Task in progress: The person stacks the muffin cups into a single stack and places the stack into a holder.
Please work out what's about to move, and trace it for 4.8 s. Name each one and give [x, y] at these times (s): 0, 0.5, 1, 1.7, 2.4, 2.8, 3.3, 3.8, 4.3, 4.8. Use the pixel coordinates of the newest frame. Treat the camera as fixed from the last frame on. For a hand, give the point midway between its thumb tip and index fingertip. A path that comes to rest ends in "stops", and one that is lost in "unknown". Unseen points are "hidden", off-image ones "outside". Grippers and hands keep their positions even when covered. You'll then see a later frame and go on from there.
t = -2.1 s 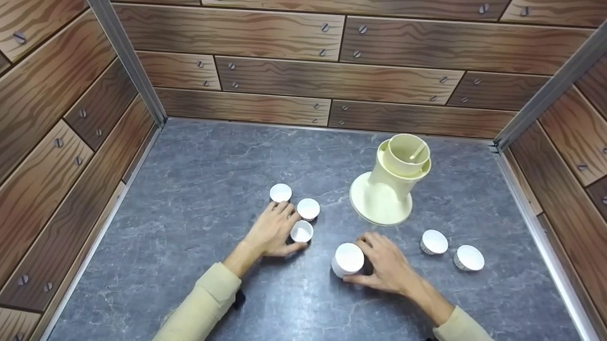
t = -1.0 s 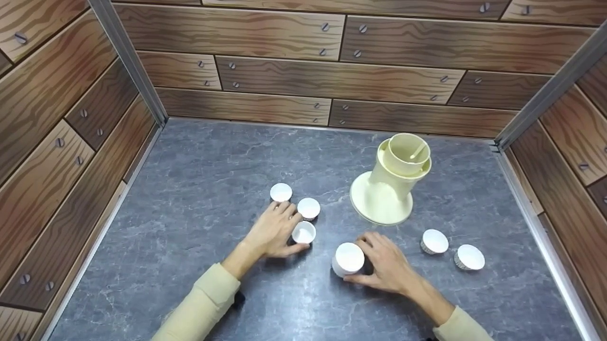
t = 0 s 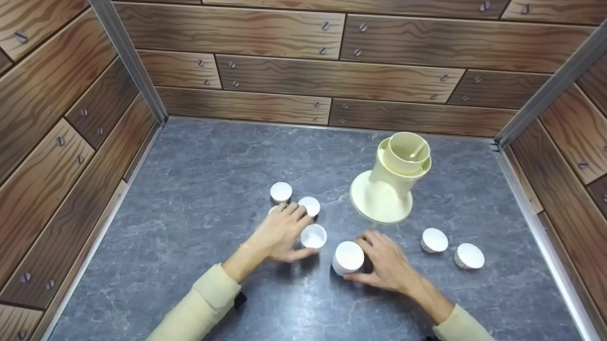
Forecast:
white paper muffin cup: [313, 237] [320, 242] [325, 242] [332, 243] [342, 247] [346, 250] [349, 250] [350, 253] stops
left hand: [322, 239] [327, 244] [333, 245] [340, 246] [350, 249] [353, 252] [356, 252] [357, 254] stops

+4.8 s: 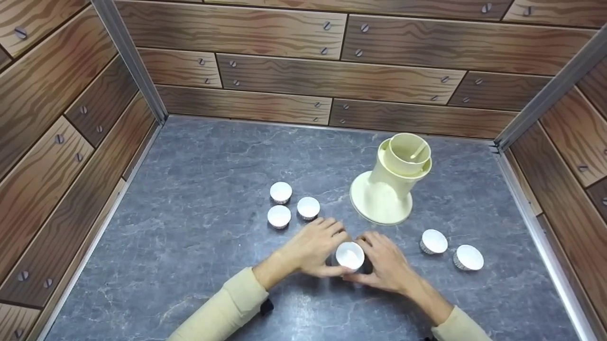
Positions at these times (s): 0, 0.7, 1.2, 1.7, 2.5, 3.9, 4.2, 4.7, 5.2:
left hand: [357, 257] [358, 257] [356, 258] [349, 257] [327, 242] [290, 223] stops

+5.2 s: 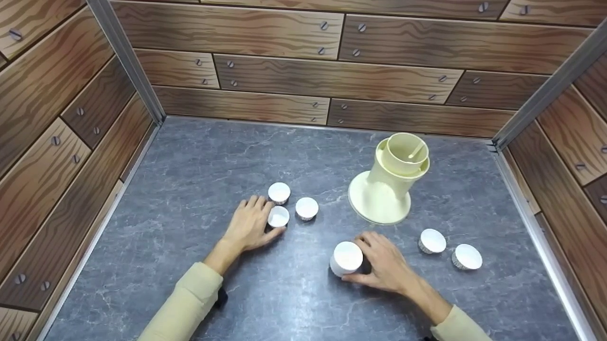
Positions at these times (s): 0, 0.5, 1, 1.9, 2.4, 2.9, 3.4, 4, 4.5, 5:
white paper muffin cup: [278, 217] [278, 219] [279, 221] [294, 227] [302, 229] [311, 234] [320, 237] [332, 242] [340, 250] [345, 252]
left hand: [288, 220] [287, 221] [290, 224] [303, 229] [311, 231] [320, 236] [330, 240] [341, 244] [349, 252] [353, 253]

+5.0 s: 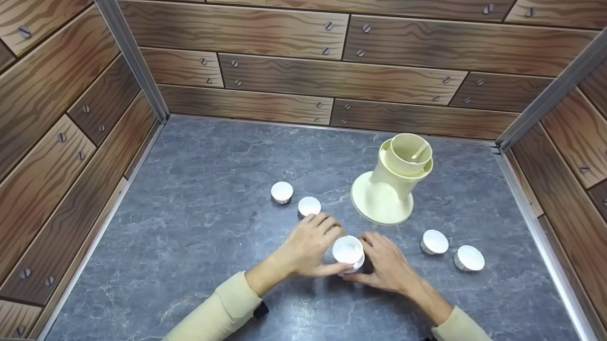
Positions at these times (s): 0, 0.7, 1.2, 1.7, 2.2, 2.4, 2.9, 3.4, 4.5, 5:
left hand: [356, 253] [358, 255] [358, 256] [358, 257] [357, 257] [357, 257] [357, 256] [343, 245] [317, 219] [318, 215]

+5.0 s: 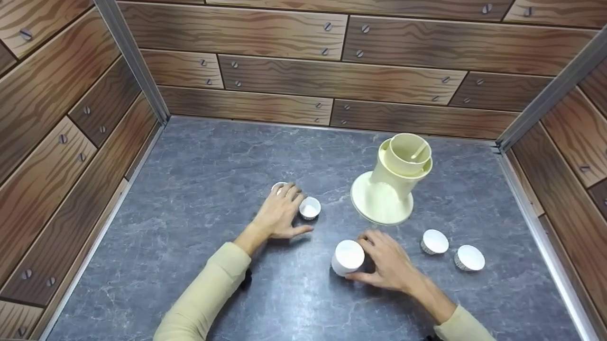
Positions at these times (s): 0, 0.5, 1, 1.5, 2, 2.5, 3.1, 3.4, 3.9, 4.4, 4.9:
white paper muffin cup: [309, 208] [310, 209] [310, 208] [310, 209] [311, 210] [310, 212] [311, 216] [313, 219] [317, 223] [321, 224] [328, 230]
left hand: [318, 215] [318, 213] [318, 212] [318, 212] [319, 213] [318, 215] [319, 219] [320, 222] [323, 226] [328, 228] [335, 233]

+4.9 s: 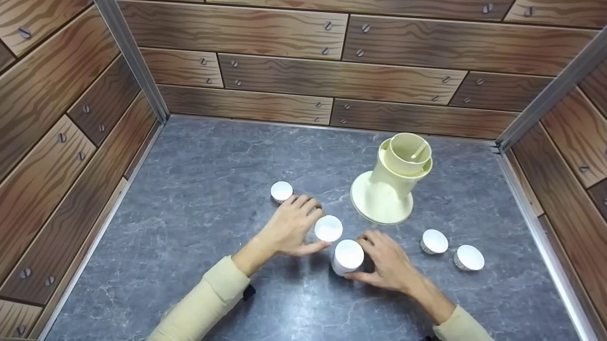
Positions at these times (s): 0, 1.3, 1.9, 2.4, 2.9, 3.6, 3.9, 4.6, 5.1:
white paper muffin cup: [328, 229] [346, 242] [350, 249] [350, 252] stops
left hand: [335, 232] [353, 245] [356, 252] [356, 253] [356, 254] [356, 256] [356, 256] [355, 256] [342, 245]

